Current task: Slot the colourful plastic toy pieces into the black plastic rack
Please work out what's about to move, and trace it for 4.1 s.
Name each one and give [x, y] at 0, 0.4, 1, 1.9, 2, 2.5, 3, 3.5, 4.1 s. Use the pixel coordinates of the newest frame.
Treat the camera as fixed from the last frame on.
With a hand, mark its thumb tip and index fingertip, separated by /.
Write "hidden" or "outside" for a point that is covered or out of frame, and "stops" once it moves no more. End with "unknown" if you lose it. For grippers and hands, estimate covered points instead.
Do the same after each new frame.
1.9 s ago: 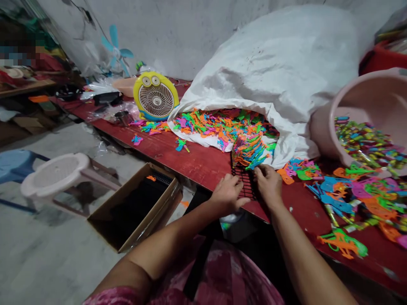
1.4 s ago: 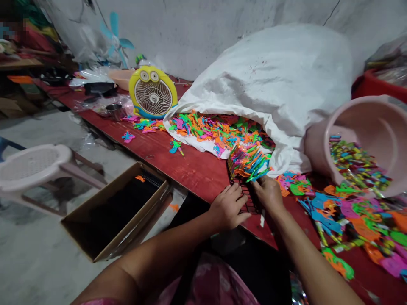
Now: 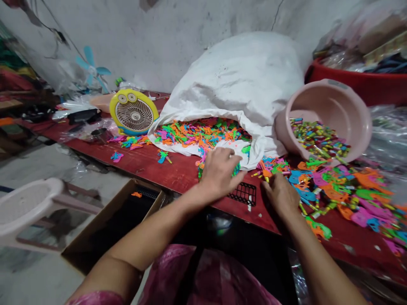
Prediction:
black plastic rack: [230, 189] [231, 187] [224, 185] [226, 184] [227, 185] [228, 184] [228, 183] [240, 187] [238, 187]
orange and pink toy pieces: [265, 173] [274, 178] [245, 179] [239, 179] [240, 177] [238, 175] [235, 175] [237, 178] [234, 177]
left hand: [248, 174]/[242, 164] [240, 166]/[244, 159] [239, 165]/[238, 169] [253, 177]/[245, 175] [245, 185]/[241, 177] [238, 183]/[236, 178] [234, 184]/[233, 179] [236, 192]/[244, 180] [230, 189]/[242, 178]
right hand: [264, 181]/[270, 180] [273, 186]/[275, 187] [235, 189]/[237, 193] [233, 188]/[232, 188] [233, 189]/[231, 187] [232, 189]/[227, 187] [252, 189]/[247, 186] [270, 177]/[272, 178] [276, 169]/[287, 170]

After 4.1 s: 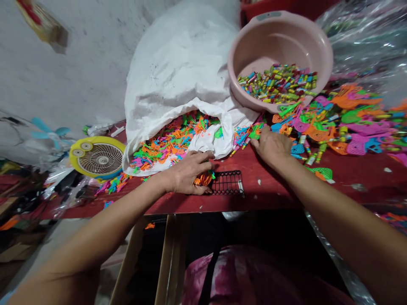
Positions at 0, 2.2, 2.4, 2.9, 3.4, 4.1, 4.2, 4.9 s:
black plastic rack: [216, 183] [195, 192] [192, 191] [188, 192] [186, 195] [185, 198] stops
green, orange and blue toy pieces: [256, 132] hidden [216, 167] [217, 163] [214, 175] [209, 177] [209, 176] [206, 169]
left hand: [209, 191]/[217, 172] [197, 183]/[203, 174] [197, 182]/[201, 157] [190, 178]/[196, 157] [188, 176]/[197, 157] [188, 173]/[195, 156] [187, 172]/[194, 155] [193, 187]/[197, 164]

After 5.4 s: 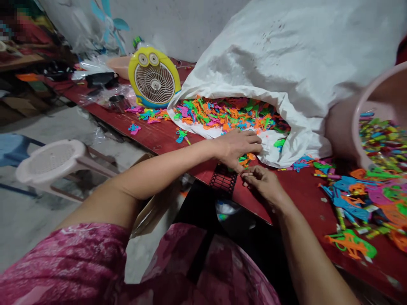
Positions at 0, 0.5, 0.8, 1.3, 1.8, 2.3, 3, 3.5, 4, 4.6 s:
left hand: [243, 169]/[257, 157] [247, 170]/[258, 156] [251, 164]/[260, 156] [248, 170]/[260, 156] [247, 169]/[259, 156] [254, 165]/[262, 156] [260, 144]/[263, 153] [261, 146]/[263, 154] [263, 151]/[266, 152] [244, 168]/[248, 158]
right hand: [242, 174]/[245, 175] [240, 173]/[239, 175] [239, 173]/[237, 172] [238, 174]/[237, 173] [238, 173]/[238, 173] [241, 172]/[243, 172] [238, 171]/[241, 174] [238, 172]/[240, 176] [238, 172]/[239, 175] [237, 169]/[237, 172]

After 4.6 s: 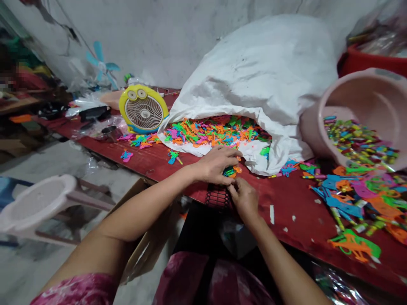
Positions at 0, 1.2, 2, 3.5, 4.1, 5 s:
black plastic rack: [219, 188] [231, 188] [220, 189] [217, 191] [212, 193] [224, 180]
green, orange and blue toy pieces: [232, 171] [225, 171] [251, 179] [246, 179] [236, 178] [231, 174]
left hand: [234, 182]/[237, 172] [236, 183]/[238, 172] [221, 207]/[217, 193] [222, 215]/[216, 195] [221, 209]/[215, 192] [232, 176]/[228, 180]
right hand: [230, 183]/[230, 186] [230, 185]/[230, 185] [238, 182]/[237, 178] [234, 186]/[237, 192] [230, 185]/[234, 189] [228, 182]/[228, 185]

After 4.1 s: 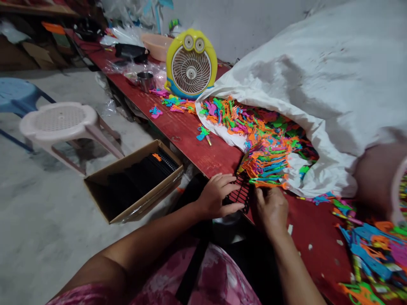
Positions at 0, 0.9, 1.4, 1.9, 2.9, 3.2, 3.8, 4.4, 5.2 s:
black plastic rack: [241, 187] [256, 179] [255, 183] [246, 175] [248, 174] [246, 174] [238, 173] [251, 184] [253, 174]
green, orange and blue toy pieces: [267, 183] [266, 177] [258, 171] hidden hidden hidden hidden hidden hidden
left hand: [245, 207]/[244, 188] [274, 180]/[266, 182] [261, 179]/[252, 175] [260, 172]/[252, 172] [265, 167]/[260, 164] [253, 173]/[248, 170] [244, 191]/[240, 176] [271, 220]/[265, 201] [292, 204]/[281, 196]
right hand: [258, 187]/[259, 192] [256, 182]/[252, 185] [266, 178]/[261, 169] [258, 167]/[252, 158] [251, 170]/[248, 169] [249, 169]/[246, 169] [248, 167]/[245, 167] [266, 178]/[262, 179] [261, 179]/[257, 180]

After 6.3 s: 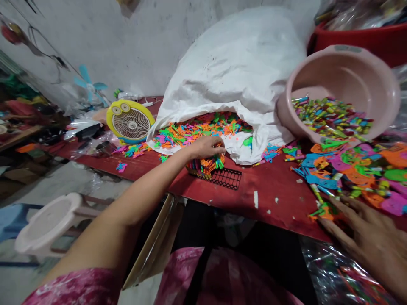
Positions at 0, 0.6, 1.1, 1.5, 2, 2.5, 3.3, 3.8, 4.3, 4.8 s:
orange and green toy pieces: [326, 212] [326, 212] [310, 210] [288, 196] [254, 176] [239, 174] [217, 170] [220, 164] [218, 165] [221, 163]
left hand: [225, 150]/[224, 149] [223, 155]/[219, 155] [225, 157]/[224, 147] [224, 155]/[224, 147] [223, 149]/[213, 151] [227, 152]/[227, 155] [231, 153]/[230, 156] [229, 178]/[231, 164] [226, 174]/[222, 170] [226, 174]/[221, 171]
right hand: [323, 218]/[325, 197] [325, 216]/[309, 194] [321, 202]/[303, 190] unknown

